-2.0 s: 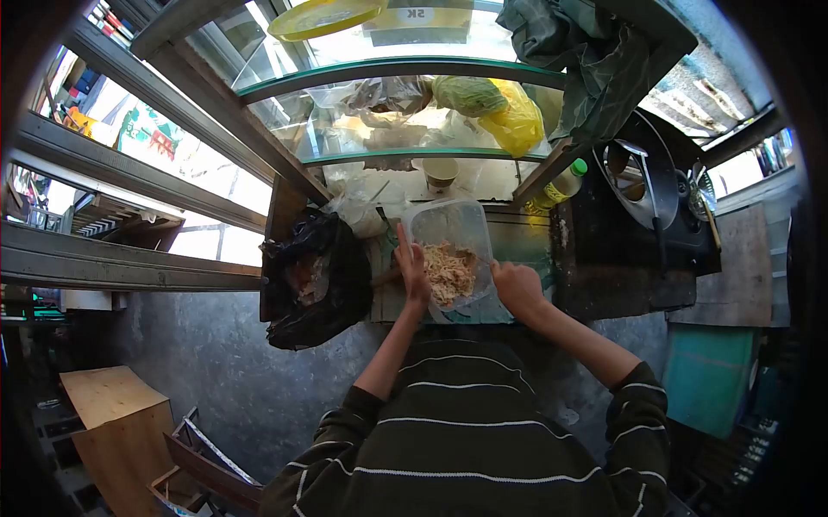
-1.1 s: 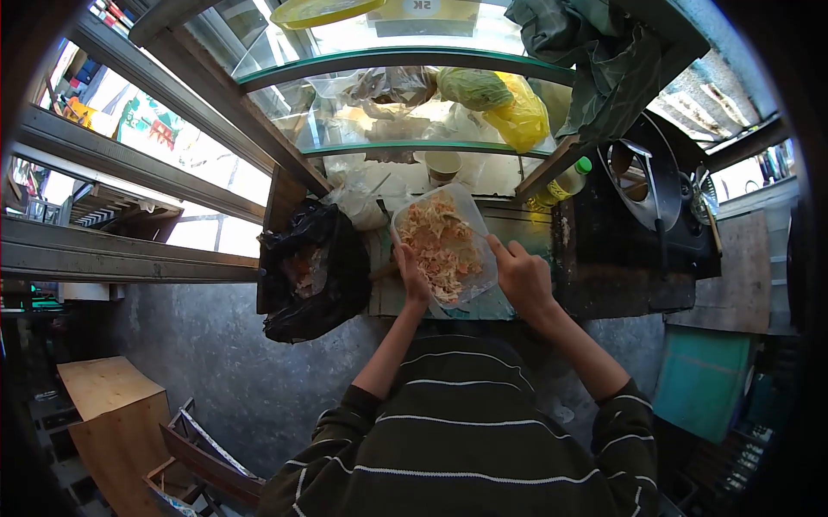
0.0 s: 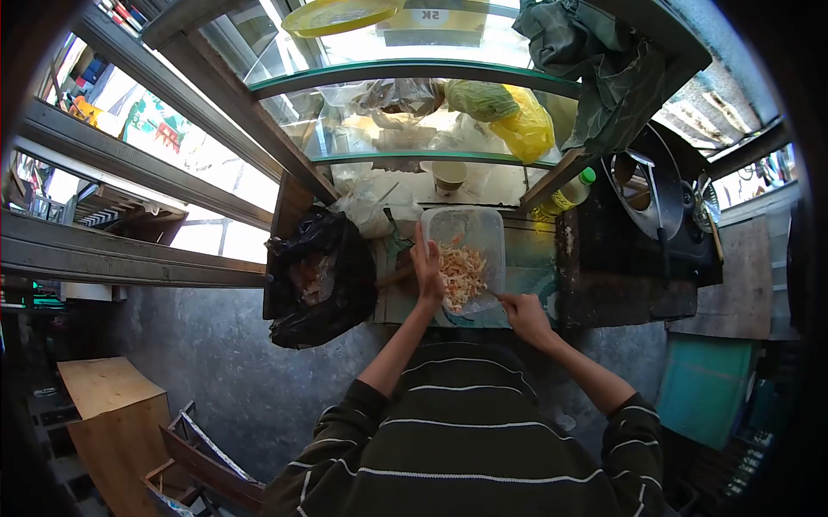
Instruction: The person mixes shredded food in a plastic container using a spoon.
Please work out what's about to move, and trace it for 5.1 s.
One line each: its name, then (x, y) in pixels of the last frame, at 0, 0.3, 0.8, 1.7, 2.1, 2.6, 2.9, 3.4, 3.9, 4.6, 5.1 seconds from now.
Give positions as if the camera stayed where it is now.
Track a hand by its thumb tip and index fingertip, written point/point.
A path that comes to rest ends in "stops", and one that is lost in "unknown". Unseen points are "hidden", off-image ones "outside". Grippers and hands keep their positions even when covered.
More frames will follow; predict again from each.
clear plastic container of shredded food: (462, 260) (455, 258) (448, 256) (460, 257) (453, 260) (450, 264) (446, 260) (444, 248) (446, 251) (446, 266) (448, 267)
metal mixing spoon: (492, 293) (478, 294) (486, 284) (477, 232) (486, 246) (486, 299) (470, 301) (481, 276) (480, 277) (474, 291) (474, 297)
left hand: (430, 243)/(415, 225) (413, 253)/(410, 235) (401, 255)/(406, 234) (414, 254)/(422, 239) (403, 254)/(420, 246) (406, 249)/(406, 233) (402, 253)/(398, 236) (395, 252)/(412, 237) (400, 250)/(415, 235) (406, 264)/(421, 253) (408, 263)/(423, 252)
right hand: (504, 305)/(499, 293) (486, 300)/(482, 296) (502, 305)/(495, 286) (498, 263)/(485, 240) (508, 277)/(496, 254) (501, 307)/(494, 299) (482, 307)/(478, 300) (508, 301)/(492, 279) (510, 298)/(497, 279) (483, 291)/(484, 292) (489, 299)/(490, 299)

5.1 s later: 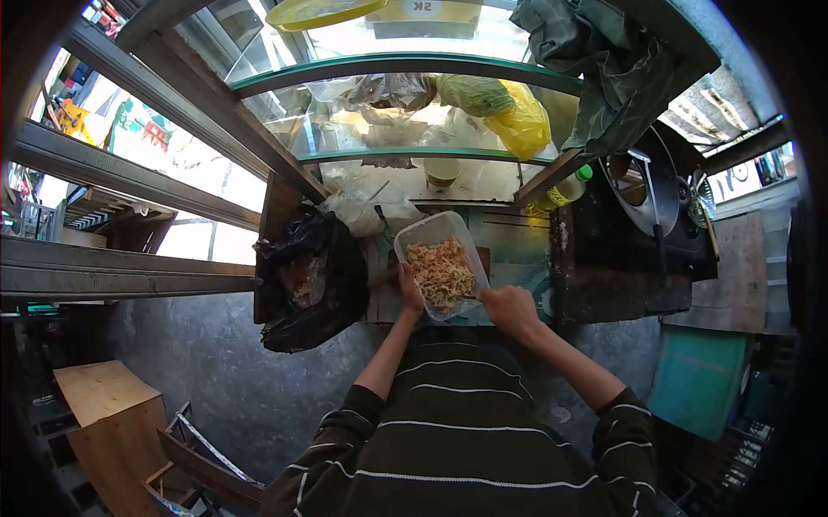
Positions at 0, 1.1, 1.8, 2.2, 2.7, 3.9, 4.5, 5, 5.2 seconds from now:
clear plastic container of shredded food: (441, 265) (440, 264) (446, 262) (443, 265) (439, 263) (445, 259) (446, 260) (441, 258) (437, 249)
metal mixing spoon: (468, 297) (473, 292) (481, 292) (489, 270) (460, 305) (487, 264) (462, 283) (477, 258) (471, 275)
left hand: (400, 262)/(415, 250) (397, 264)/(410, 249) (419, 263)/(399, 246) (415, 269)/(393, 248) (409, 267)/(392, 249) (401, 249)/(415, 233) (400, 250)/(414, 240) (398, 254)/(402, 240) (393, 241)/(388, 227)
right hand: (484, 299)/(485, 299) (478, 290)/(484, 294) (489, 298)/(491, 297) (507, 285)/(505, 278) (465, 309)/(466, 305) (502, 291)/(492, 273) (478, 300)/(466, 282) (493, 274)/(484, 257) (488, 301)/(482, 284)

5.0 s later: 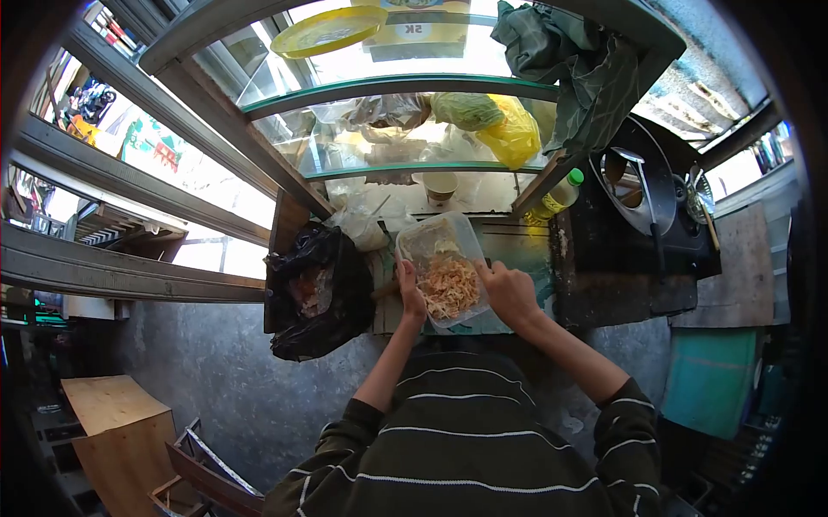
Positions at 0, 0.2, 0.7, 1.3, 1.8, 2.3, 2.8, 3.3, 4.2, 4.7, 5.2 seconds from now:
clear plastic container of shredded food: (442, 268) (438, 259) (448, 274) (448, 264) (444, 265) (438, 255) (437, 255) (432, 266) (432, 263) (435, 272) (409, 282)
metal mixing spoon: (474, 264) (468, 283) (485, 307) (482, 268) (487, 249) (456, 292) (452, 264) (466, 285) (452, 305) (472, 274) (440, 287)
left hand: (401, 264)/(405, 253) (395, 252)/(391, 240) (406, 257)/(419, 248) (401, 259)/(424, 249) (397, 256)/(408, 243) (393, 252)/(402, 238) (388, 258)/(416, 244) (386, 263)/(408, 249) (385, 269)/(406, 250) (394, 273)/(406, 257) (366, 294)/(371, 278)
right hand: (490, 278)/(481, 263) (487, 306)/(481, 290) (500, 312)/(496, 308) (502, 291)/(493, 273) (506, 277)/(499, 263) (470, 305)/(466, 298) (492, 297)/(477, 276) (500, 305)/(492, 296) (469, 320)/(468, 317) (487, 283)/(488, 283) (472, 285)/(473, 269)

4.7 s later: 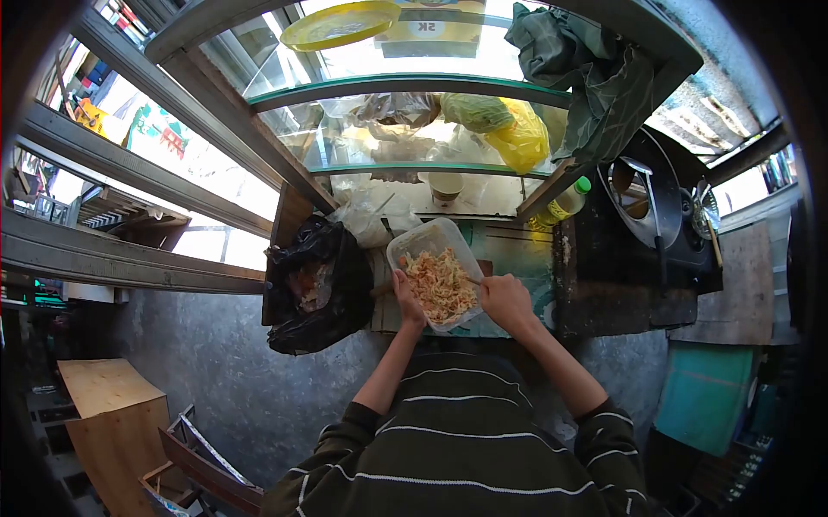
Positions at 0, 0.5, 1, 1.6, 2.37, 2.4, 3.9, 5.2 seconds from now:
clear plastic container of shredded food: (436, 273) (409, 281) (376, 298) (380, 290) (395, 278) stops
metal mixing spoon: (472, 280) (432, 293) (325, 298) stops
small metal scooping spoon: (386, 202) (386, 202) (370, 204) (380, 208) (393, 210) (394, 210) (414, 272) (380, 223)
left hand: (394, 271)/(408, 256) (366, 291)/(371, 275) (347, 316)/(335, 308) (354, 307)/(343, 301) (371, 294)/(355, 290) stops
right hand: (488, 287)/(488, 287) (472, 288)/(474, 272) (382, 195)/(379, 197) (401, 189)/(393, 200) (425, 187)/(416, 196) (425, 187)/(417, 196) (451, 275)/(446, 271) (385, 203)/(383, 212)

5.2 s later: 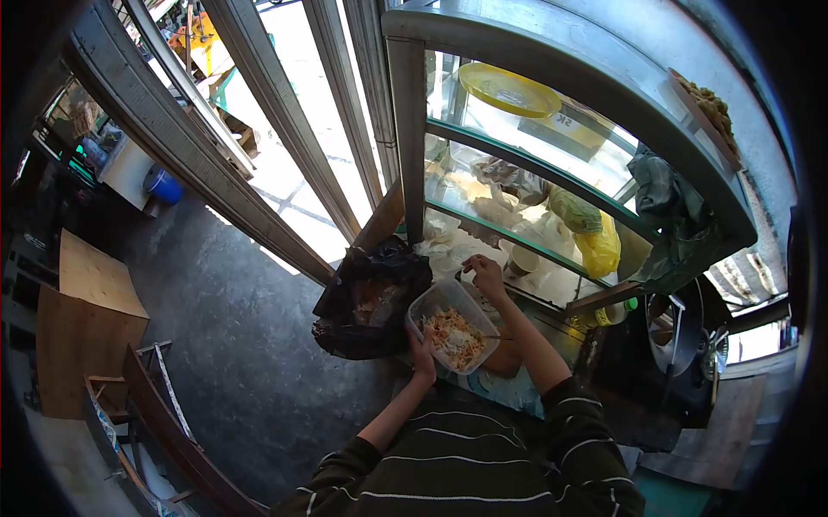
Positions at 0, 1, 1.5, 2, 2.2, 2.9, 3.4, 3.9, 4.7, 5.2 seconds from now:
small metal scooping spoon: (461, 271) (484, 266) (489, 265) (485, 323) (480, 341) (473, 267) (472, 247) (466, 240) (467, 266) (499, 254)
right hand: (474, 256)/(466, 263) (513, 256)/(502, 262) (527, 258)/(515, 263) (514, 325)/(509, 323) (499, 361)/(497, 353) (499, 260)/(492, 262) (469, 259)/(475, 246) (460, 256)/(464, 245) (473, 270)/(470, 270) (522, 255)/(513, 256)

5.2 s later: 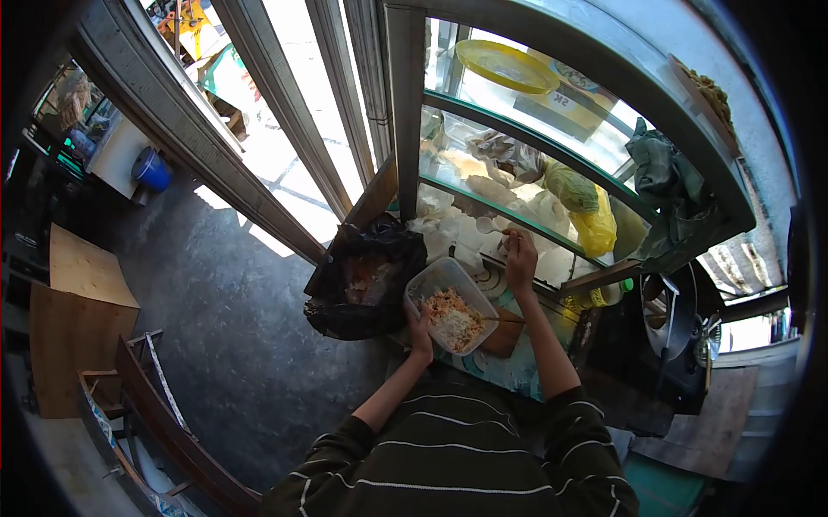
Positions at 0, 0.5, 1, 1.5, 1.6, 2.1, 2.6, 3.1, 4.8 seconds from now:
small metal scooping spoon: (495, 230) (481, 245) (488, 250) (490, 253) (490, 252) (490, 253) (491, 247) (494, 244) (484, 250)
right hand: (518, 232)/(509, 233) (494, 239)/(488, 241) (502, 242)/(494, 246) (513, 248)/(501, 251) (510, 247)/(501, 251) (509, 247)/(499, 251) (513, 247)/(501, 248) (522, 248)/(509, 247) (504, 240)/(496, 246)

